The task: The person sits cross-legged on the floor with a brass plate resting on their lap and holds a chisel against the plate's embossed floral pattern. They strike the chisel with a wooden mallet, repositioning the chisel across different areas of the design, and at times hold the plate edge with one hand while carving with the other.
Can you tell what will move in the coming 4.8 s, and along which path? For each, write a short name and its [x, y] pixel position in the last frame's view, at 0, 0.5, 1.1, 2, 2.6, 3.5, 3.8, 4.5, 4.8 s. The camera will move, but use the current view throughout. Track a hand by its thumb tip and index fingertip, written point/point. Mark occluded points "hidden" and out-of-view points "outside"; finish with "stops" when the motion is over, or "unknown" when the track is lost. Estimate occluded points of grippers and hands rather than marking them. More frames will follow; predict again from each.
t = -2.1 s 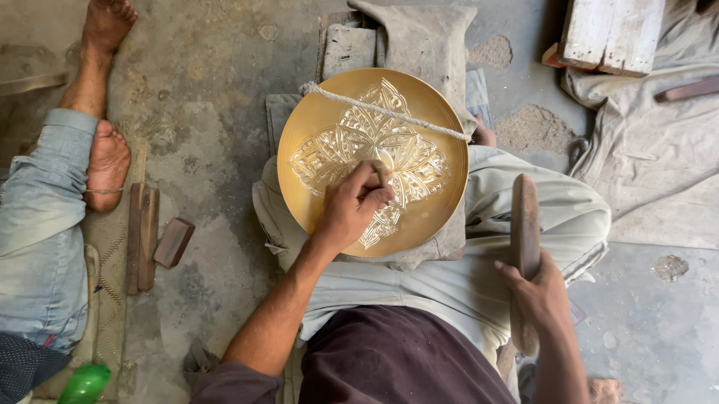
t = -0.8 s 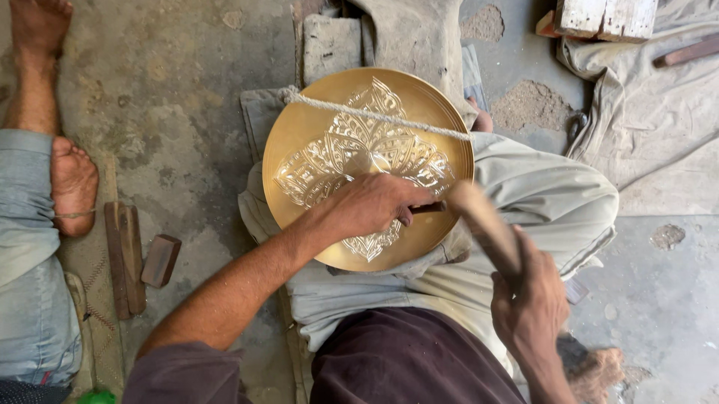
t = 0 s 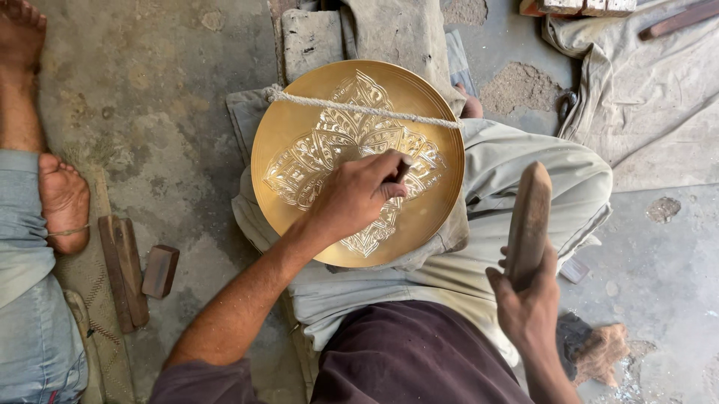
small wooden-handled chisel: [401, 169] [393, 180] [398, 189] [379, 184] [400, 189] [400, 191] [402, 184] [375, 200] [358, 213]
long wooden mallet stick: [526, 238] [555, 189] [536, 204] [523, 172] [521, 213] [541, 189] [537, 200] [503, 187] [439, 177]
left hand: [410, 188]/[401, 171] [399, 199]/[390, 181] [398, 203]/[395, 189] [392, 201]/[387, 177] [399, 195]/[398, 188] [399, 198]/[404, 185] [408, 203]/[398, 186] [396, 199]/[386, 195] [380, 200]/[369, 193]
right hand: [493, 274]/[528, 233] [520, 219]/[564, 173] [519, 231]/[535, 190] [507, 203]/[517, 166] [526, 211]/[526, 181] [529, 219]/[538, 183] [537, 217]/[553, 190] [496, 182]/[496, 167] [450, 180]/[438, 146]

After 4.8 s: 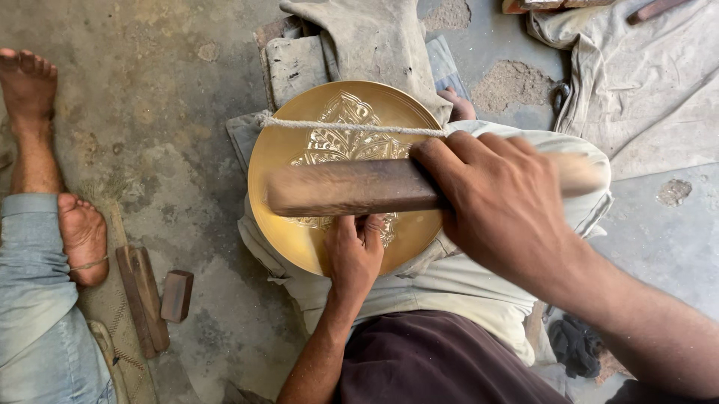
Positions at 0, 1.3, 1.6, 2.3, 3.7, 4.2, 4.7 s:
small wooden-handled chisel: [361, 223] [352, 220] [354, 221] [368, 242] [366, 221] [389, 205] [443, 211]
long wooden mallet stick: [433, 183] [517, 147] [428, 153] [447, 161] [471, 130] [514, 148] [523, 231]
left hand: [380, 210]/[370, 203] [374, 216]/[358, 214] [378, 214]/[363, 216] [385, 220]/[376, 229] [390, 218]/[376, 217] [406, 213]/[390, 205] [428, 208]/[439, 207]
right hand: [444, 185]/[428, 153] [501, 200]/[525, 153] [460, 159]/[441, 119] [391, 178]/[392, 156] [423, 143]/[413, 134] [500, 141]/[480, 124] [525, 255]/[547, 226]

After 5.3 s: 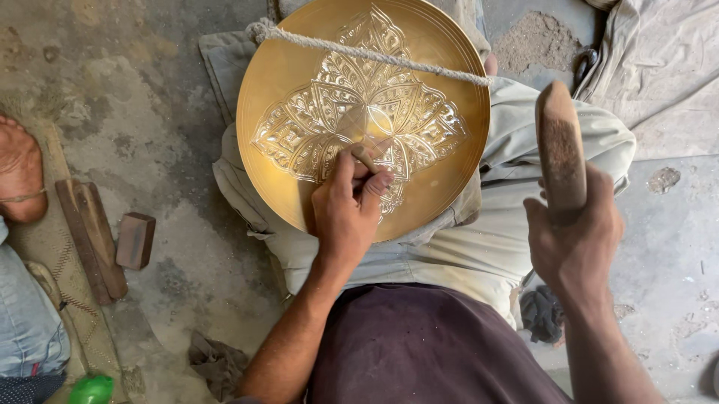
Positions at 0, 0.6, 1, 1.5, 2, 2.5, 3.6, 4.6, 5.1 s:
small wooden-handled chisel: [367, 160] [367, 162] [370, 171] [364, 166] [367, 167] [368, 169] [372, 168] [365, 162] [412, 153]
long wooden mallet stick: [563, 166] [442, 105] [498, 123] [407, 100] [432, 114] [514, 103] [494, 111] [423, 104] [544, 166]
left hand: [392, 170]/[371, 160] [389, 168]/[374, 168] [390, 173]/[374, 172] [388, 175]/[374, 173] [390, 173]/[375, 175] [391, 173]/[378, 173] [393, 173]/[375, 177] [389, 172]/[371, 173] [413, 175]/[410, 149]
right hand: [530, 199]/[571, 163] [476, 107]/[470, 87] [473, 128]/[458, 95] [449, 132]/[432, 80] [455, 126]/[431, 86] [461, 111]/[450, 87] [453, 113]/[443, 90] [456, 117]/[440, 92] [526, 182]/[555, 150]

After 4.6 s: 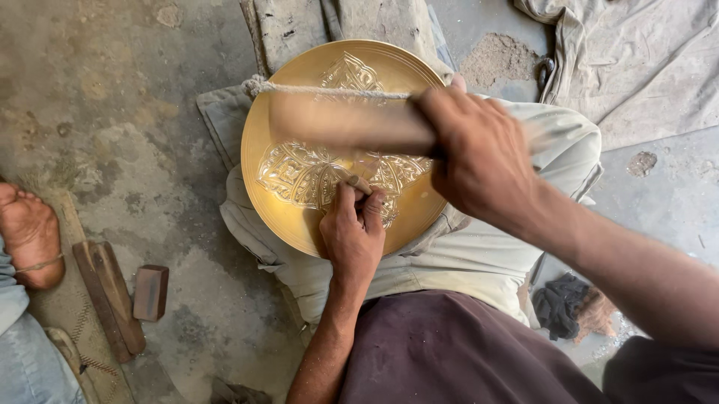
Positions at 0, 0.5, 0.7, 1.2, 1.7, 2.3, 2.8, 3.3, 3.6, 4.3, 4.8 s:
engraved brass plate: [349, 149] [349, 149] [349, 149] [349, 149] [349, 149] [349, 149] [349, 149] [359, 154] [356, 148] [364, 149] [365, 148]
small wooden-handled chisel: [361, 185] [403, 171] [411, 184] [413, 184] [415, 184] [222, 243] [261, 259] [244, 191] [310, 240] [369, 287] [478, 226]
long wooden mallet stick: [404, 126] [527, 165] [556, 154] [551, 169] [527, 180] [550, 201] [564, 214] [574, 224] [515, 226] [479, 279] [479, 279]
left hand: [384, 190]/[368, 194] [406, 190]/[400, 168] [411, 202]/[414, 174] [411, 204]/[420, 173] [411, 201]/[417, 175] [238, 234]/[219, 233] [278, 252]/[258, 244] [264, 180]/[251, 170] [327, 227]/[314, 231] [392, 276]/[374, 264] [381, 254]/[359, 239]
right hand: [437, 133]/[418, 114] [512, 183]/[532, 150] [535, 183]/[569, 150] [507, 199]/[529, 175] [504, 213]/[514, 186] [523, 197]/[542, 188] [526, 192]/[530, 188] [536, 205]/[549, 198] [498, 217]/[525, 192] [448, 255]/[450, 215] [457, 222]/[453, 206]

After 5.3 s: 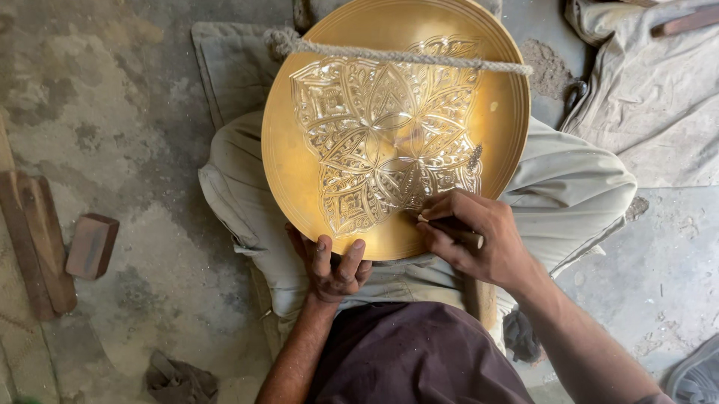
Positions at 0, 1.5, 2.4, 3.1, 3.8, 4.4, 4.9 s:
engraved brass plate: [395, 126] [394, 129] [381, 128] [382, 129] [387, 130] [390, 131] [399, 125]
small wooden-handled chisel: [452, 230] [451, 243] [464, 251] [462, 251] [465, 264] [459, 274] [469, 220]
left hand: [378, 256]/[369, 227] [380, 254]/[369, 229] [367, 259]/[356, 238] [372, 260]/[360, 239] [376, 261]/[360, 246] [377, 259]/[362, 244] [385, 260]/[370, 235]
right hand: [428, 231]/[432, 215] [439, 253]/[436, 245] [445, 241]/[456, 237] [443, 235]/[454, 233] [446, 252]/[451, 246] [439, 264]/[446, 262] [446, 221]/[447, 207]

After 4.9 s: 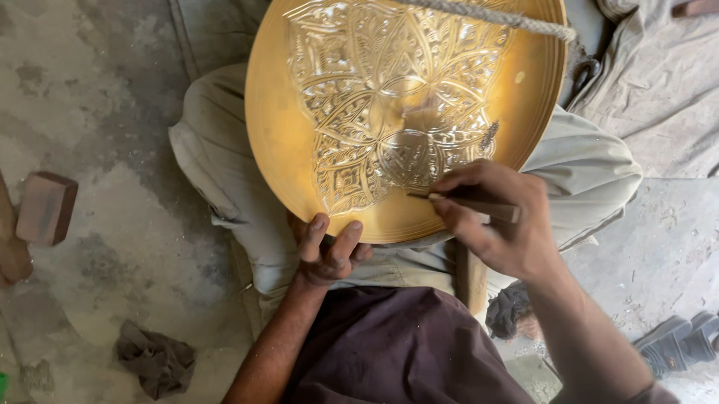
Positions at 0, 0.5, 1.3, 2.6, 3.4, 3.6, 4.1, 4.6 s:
small wooden-handled chisel: [470, 204] [432, 203] [437, 210] [514, 195] [344, 225] [364, 181] [442, 161] [449, 175]
long wooden mallet stick: [473, 281] [473, 281] [473, 281] [473, 281] [463, 228] [469, 229] [591, 219] [583, 212]
left hand: [378, 242]/[363, 216] [380, 241]/[367, 217] [378, 242]/[364, 219] [372, 244]/[351, 222] [356, 234]/[347, 222] [391, 198]/[366, 184] [445, 189]/[456, 143] [445, 192]/[464, 163]
right hand: [445, 205]/[447, 189] [416, 217]/[413, 199] [422, 216]/[424, 210] [496, 210]/[501, 188] [437, 231]/[477, 199] [439, 233]/[471, 197] [538, 245]/[581, 227] [561, 208]/[575, 189]

